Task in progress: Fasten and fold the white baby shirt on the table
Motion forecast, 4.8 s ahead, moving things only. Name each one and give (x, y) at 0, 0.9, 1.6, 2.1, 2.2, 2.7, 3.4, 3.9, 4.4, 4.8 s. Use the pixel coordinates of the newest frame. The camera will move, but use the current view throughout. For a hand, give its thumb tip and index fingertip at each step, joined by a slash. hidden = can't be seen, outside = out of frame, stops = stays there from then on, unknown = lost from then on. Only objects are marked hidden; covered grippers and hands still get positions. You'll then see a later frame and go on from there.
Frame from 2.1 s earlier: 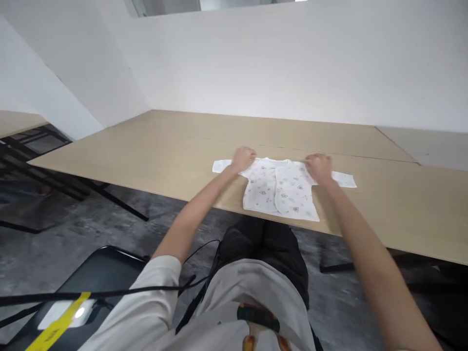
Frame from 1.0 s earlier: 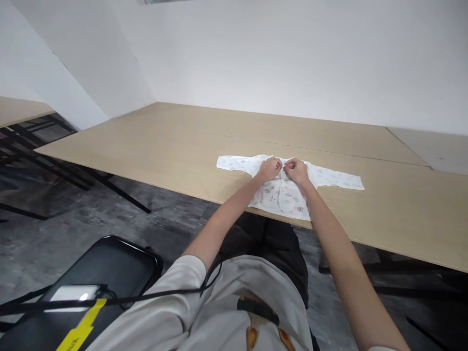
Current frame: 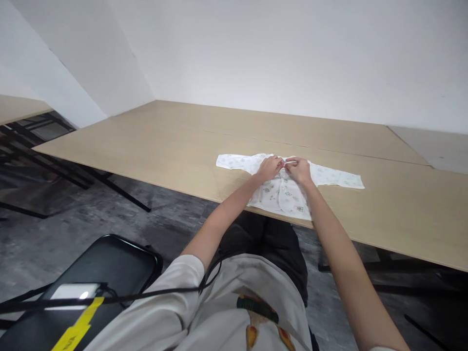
left hand: (281, 164)/(283, 167) (279, 176)/(281, 176) (282, 174)/(284, 174) (287, 177)/(281, 180) (287, 177)/(277, 182) (281, 189)/(280, 188) (283, 190)/(283, 188) (285, 190)/(284, 189) (277, 155)/(279, 151) (279, 163)/(284, 164)
right hand: (288, 167)/(285, 162) (285, 176)/(284, 177) (287, 176)/(285, 175) (283, 182)/(293, 185) (282, 187)/(293, 189) (283, 191)/(292, 192) (284, 191)/(291, 191) (281, 187)/(296, 188) (291, 160)/(295, 165) (284, 168)/(283, 165)

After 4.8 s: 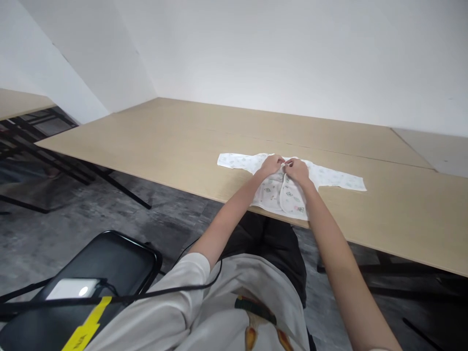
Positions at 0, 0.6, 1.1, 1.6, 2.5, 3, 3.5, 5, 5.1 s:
left hand: (280, 163)/(285, 164) (284, 164)/(286, 164) (287, 163)/(286, 162) (283, 164)/(285, 160) (280, 168)/(277, 172) (283, 177)/(287, 176) (284, 175)/(284, 178) (280, 176)/(284, 171) (279, 176)/(282, 174)
right hand: (285, 168)/(285, 165) (288, 165)/(286, 165) (288, 166)/(286, 164) (287, 167)/(289, 163) (285, 166)/(287, 172) (287, 177)/(292, 180) (289, 179)/(292, 179) (286, 175)/(290, 177) (283, 175)/(291, 178)

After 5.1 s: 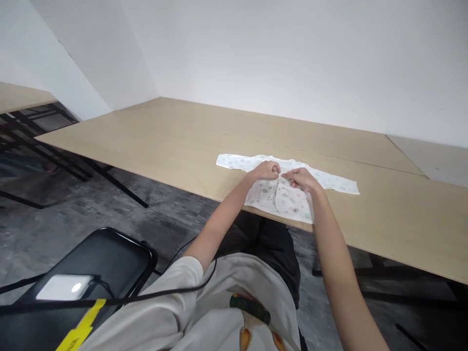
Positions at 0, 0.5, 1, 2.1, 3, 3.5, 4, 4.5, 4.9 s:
white patterned baby shirt: (281, 189) (280, 189) (281, 189) (280, 189) (280, 187) (311, 123) (285, 178) stops
left hand: (276, 178)/(279, 175) (280, 187)/(281, 188) (280, 190)/(281, 189) (280, 190)/(281, 189) (237, 161)/(235, 159) (239, 96)/(232, 97) (215, 160)/(216, 158) (223, 167)/(222, 161) (221, 167)/(221, 163)
right hand: (280, 176)/(287, 180) (278, 191)/(291, 192) (283, 191)/(285, 192) (281, 191)/(285, 192) (329, 179)/(334, 174) (412, 130)/(422, 131) (371, 203)/(371, 201) (362, 185)/(357, 183) (288, 174)/(283, 173)

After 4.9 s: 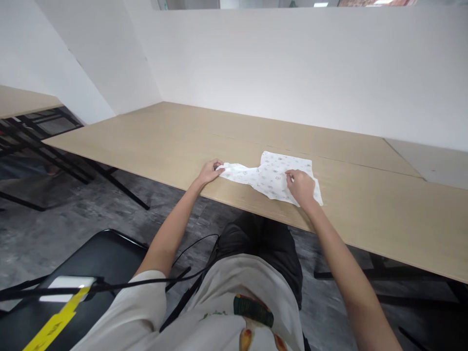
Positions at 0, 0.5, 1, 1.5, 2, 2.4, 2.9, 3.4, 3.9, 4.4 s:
white patterned baby shirt: (285, 179) (285, 178) (286, 179) (287, 180) (288, 179) (289, 179) (287, 179) (286, 189) (282, 184) (284, 185)
left hand: (224, 170)/(224, 166) (224, 170)/(223, 164) (224, 170)/(223, 164) (270, 148)/(269, 142) (300, 189)/(303, 183) (265, 186)/(273, 178) (260, 185)/(265, 186) (257, 177)/(263, 167) (260, 164)/(262, 161) (260, 167)/(264, 162)
right hand: (290, 177)/(284, 176) (279, 182)/(275, 182) (267, 188)/(266, 185) (243, 262)/(236, 261) (241, 265)/(235, 259) (284, 246)/(276, 240) (314, 203)/(307, 201) (326, 197)/(326, 187) (310, 180)/(310, 177) (311, 180)/(309, 178)

